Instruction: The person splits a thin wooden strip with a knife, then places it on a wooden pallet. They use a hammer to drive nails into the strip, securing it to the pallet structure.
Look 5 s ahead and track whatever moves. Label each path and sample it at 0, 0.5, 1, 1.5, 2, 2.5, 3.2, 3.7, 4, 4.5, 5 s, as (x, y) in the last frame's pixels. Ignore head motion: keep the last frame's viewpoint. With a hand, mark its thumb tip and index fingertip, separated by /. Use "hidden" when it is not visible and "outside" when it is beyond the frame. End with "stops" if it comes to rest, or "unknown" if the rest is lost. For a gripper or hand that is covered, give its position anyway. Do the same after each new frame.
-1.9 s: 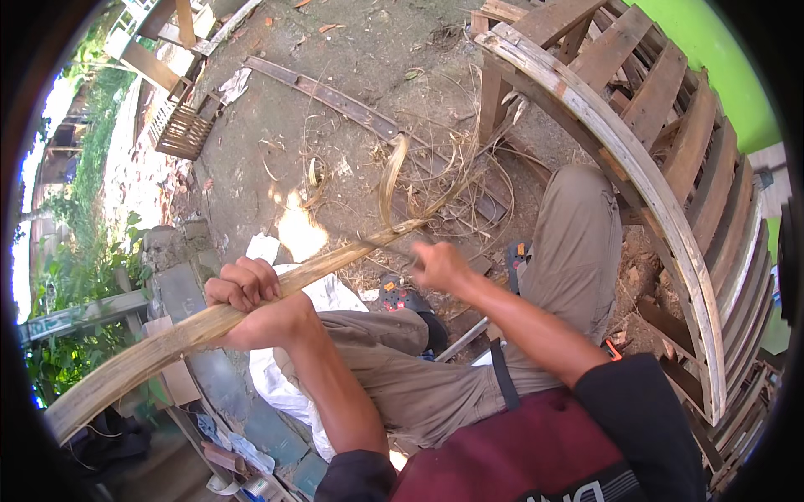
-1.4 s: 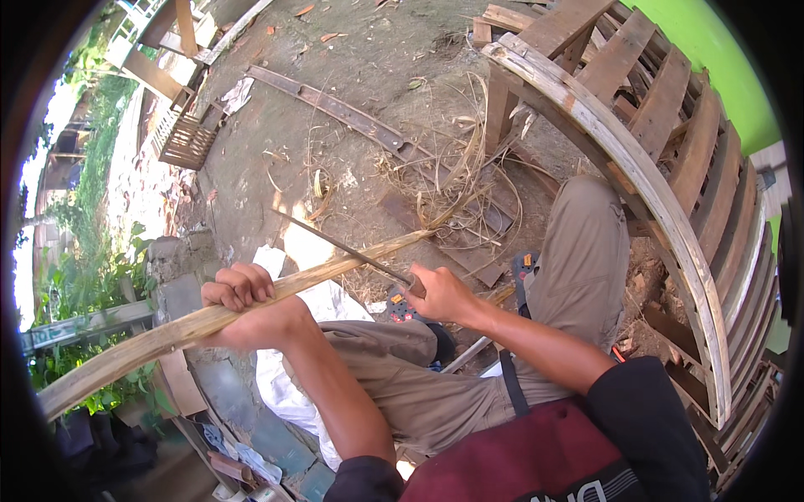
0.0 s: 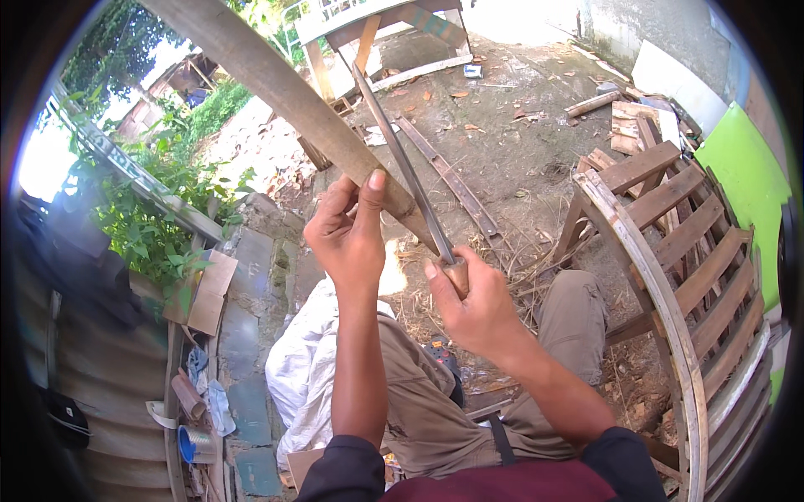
long thin bamboo strip: (324, 129) (388, 118) (384, 134) (328, 220) (331, 238) (346, 225) (359, 198) (345, 209) (345, 214) (344, 227) (351, 216)
long knife with wooden handle: (411, 179) (453, 183) (452, 187) (461, 266) (470, 278) (469, 290) (493, 316) (431, 272) (427, 258) (358, 235) (428, 243)
left hand: (376, 173)/(370, 166) (422, 161)/(411, 147) (410, 166)/(400, 154) (308, 207)/(313, 204) (282, 218)/(280, 215) (282, 189)/(278, 189) (304, 148)/(296, 151) (285, 158)/(295, 160) (266, 186)/(301, 183) (279, 216)/(313, 205) (286, 201)/(316, 193)
right hand: (429, 267)/(442, 262) (463, 263)/(476, 260) (464, 272)/(475, 281) (460, 306)/(472, 304) (469, 313)/(479, 318) (473, 322)/(481, 326) (486, 340)/(492, 342) (428, 303)/(441, 305) (423, 300)/(438, 297) (387, 305)/(403, 287) (435, 300)/(446, 291)

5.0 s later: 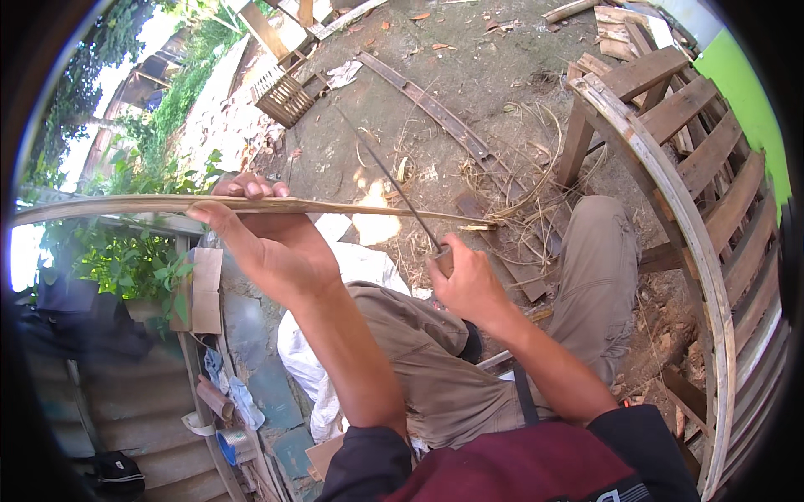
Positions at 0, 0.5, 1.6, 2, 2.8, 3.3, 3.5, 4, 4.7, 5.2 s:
long thin bamboo strip: (276, 205) (293, 199) (313, 168) (306, 153) (291, 146) (271, 155) (260, 189) (238, 177) (374, 60) (478, 92)
long knife with wooden handle: (402, 195) (443, 218) (486, 245) (483, 227) (500, 244) (502, 243) (506, 244) (506, 217) (533, 92) (667, 14)
left hand: (189, 220)/(227, 191) (185, 207)/(222, 184) (190, 145)/(217, 144) (209, 120)/(225, 119) (220, 114)/(242, 120) (289, 173)/(315, 154) (274, 201)/(311, 188) (238, 185)/(281, 180) (375, 108)/(402, 123) (394, 106)/(390, 113)
right hand: (423, 261)/(436, 246) (454, 260)/(462, 249) (484, 273)/(492, 271) (486, 270)/(493, 268) (494, 276)/(499, 272) (501, 274)/(504, 271) (505, 275)/(508, 271) (506, 231)/(516, 239) (482, 179)/(499, 175) (544, 19)/(563, 37)

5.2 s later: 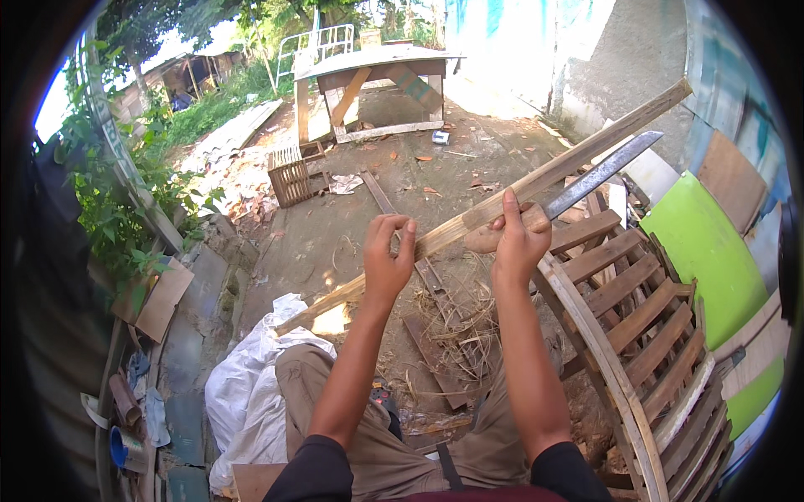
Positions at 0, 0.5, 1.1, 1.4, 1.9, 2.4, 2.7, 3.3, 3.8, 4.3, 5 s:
long thin bamboo strip: (459, 227) (372, 243) (239, 202) (290, 185) (307, 181) (349, 219) (343, 227) (287, 200) (285, 271) (284, 280) (277, 290)
long knife with wooden handle: (578, 188) (495, 202) (409, 350) (387, 363) (410, 371) (378, 259) (373, 259) (359, 286) (356, 321) (304, 300) (338, 318)
left hand: (410, 220)/(404, 224) (249, 300)/(270, 279) (170, 136)/(200, 159) (244, 109)/(268, 132) (248, 77)/(284, 105) (292, 63)/(327, 108) (273, 64)/(312, 110) (217, 133)/(266, 157) (205, 239)/(250, 248) (192, 247)/(238, 255) (189, 267)/(236, 273)
right hand: (506, 193)/(514, 204) (459, 197)/(462, 204) (401, 362)/(406, 383) (403, 379)/(409, 406) (428, 402)/(424, 422) (386, 307)/(381, 328) (385, 312)/(381, 335) (373, 319)/(380, 342) (354, 340)/(362, 362) (328, 340)/(334, 352) (346, 354)/(359, 362)

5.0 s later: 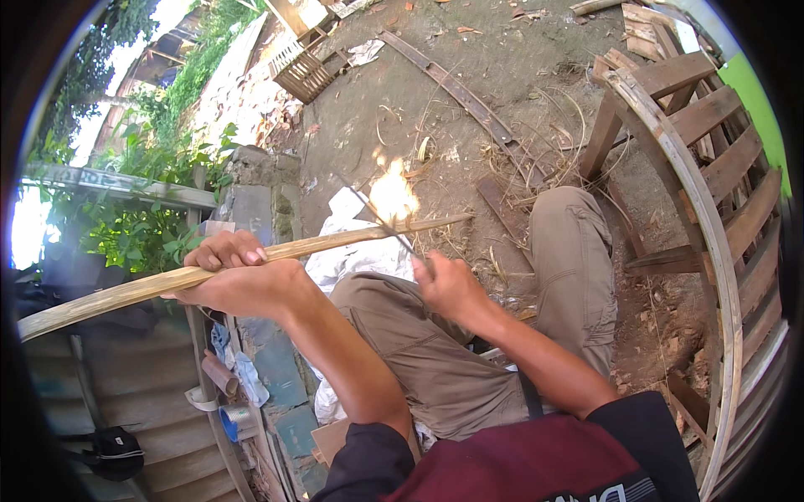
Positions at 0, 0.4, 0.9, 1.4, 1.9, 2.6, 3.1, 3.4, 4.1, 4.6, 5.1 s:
long thin bamboo strip: (274, 252) (278, 269) (271, 260) (277, 239) (281, 206) (300, 193) (290, 212) (284, 222) (287, 226) (280, 212) (289, 196)
long knife with wooden handle: (387, 226) (387, 224) (355, 251) (392, 226) (465, 223) (472, 240) (414, 237) (419, 222) (424, 240) (449, 217) (424, 225)
left hand: (159, 299)/(212, 266) (166, 321)/(213, 284) (163, 308)/(208, 271) (151, 285)/(201, 250) (144, 240)/(196, 205) (144, 205)/(190, 187) (164, 209)/(187, 221) (165, 225)/(192, 234) (166, 231)/(194, 234) (170, 219)/(197, 220) (171, 191)/(197, 188)
right hand: (407, 272)/(427, 273) (409, 260)/(432, 264) (392, 292)/(409, 284) (428, 263)/(436, 257) (479, 264)/(485, 260) (473, 272)/(477, 275) (436, 277)/(443, 274) (438, 266)/(443, 264) (445, 269)/(451, 264) (464, 259)/(473, 263) (451, 264)/(456, 262)

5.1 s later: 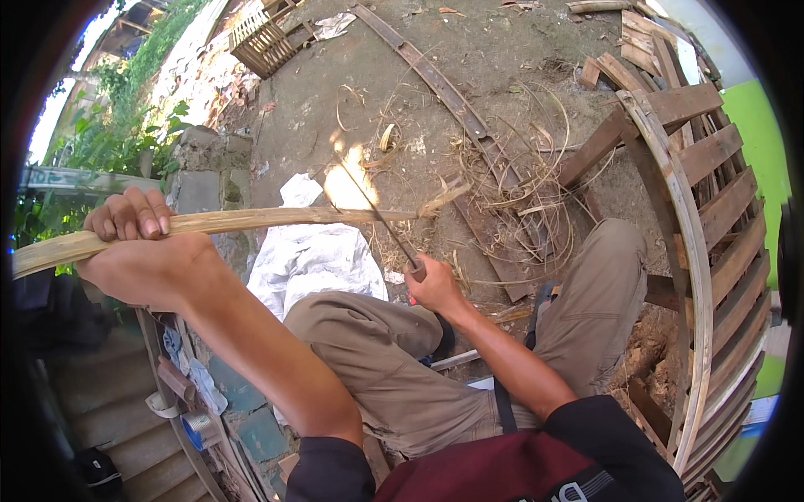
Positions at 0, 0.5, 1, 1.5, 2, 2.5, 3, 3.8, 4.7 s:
long thin bamboo strip: (224, 221) (230, 185) (234, 198) (223, 204) (226, 220) (229, 217) (253, 187) (338, 114) (320, 196)
long knife with wooden handle: (386, 223) (444, 224) (440, 226) (415, 224) (420, 237) (368, 230) (432, 230) (485, 236) (387, 205)
left hand: (80, 231)/(106, 226) (76, 203)/(104, 199) (87, 197)/(106, 203) (83, 207)/(105, 213) (87, 225)/(105, 228) (84, 222)/(109, 233) (118, 220)/(186, 178) (140, 112)/(254, 85) (113, 242)/(214, 203)
right hand: (414, 269)/(419, 266) (438, 264)/(442, 267) (442, 270)/(446, 268) (420, 263)/(429, 266) (427, 268)/(434, 272) (392, 273)/(399, 269) (436, 274)/(444, 280) (479, 273)/(487, 276) (429, 265)/(437, 262)

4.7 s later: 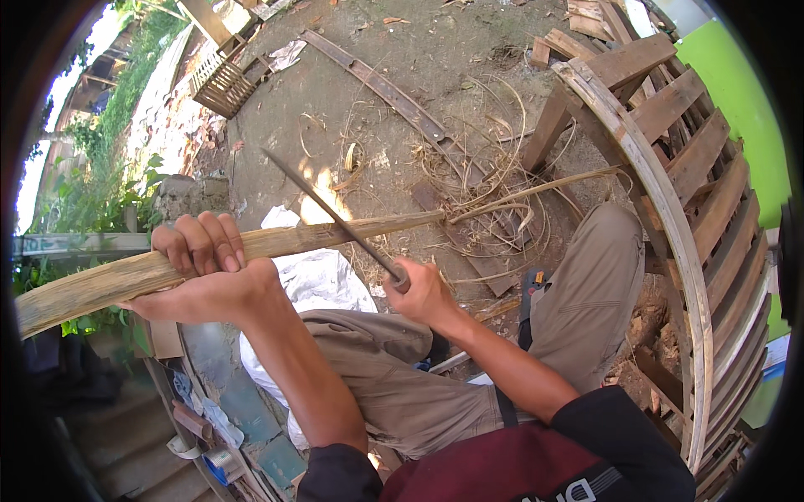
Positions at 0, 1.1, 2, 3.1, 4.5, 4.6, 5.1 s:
long thin bamboo strip: (264, 242) (218, 223) (212, 203) (214, 235) (235, 267) (243, 273) (227, 363)
long knife with wooden handle: (349, 230) (421, 213) (437, 200) (356, 209) (423, 224) (407, 217) (315, 282)
left hand: (112, 307)/(182, 264) (122, 259)/(178, 218) (167, 222)/(202, 194) (166, 234)/(190, 217) (148, 322)/(196, 276) (151, 339)/(202, 281) (201, 413)/(249, 342)
right hand: (400, 279)/(408, 274) (418, 258)/(431, 266) (432, 250)/(441, 256) (370, 264)/(385, 272) (430, 273)/(436, 276) (423, 277)/(430, 281) (380, 339)/(394, 330)

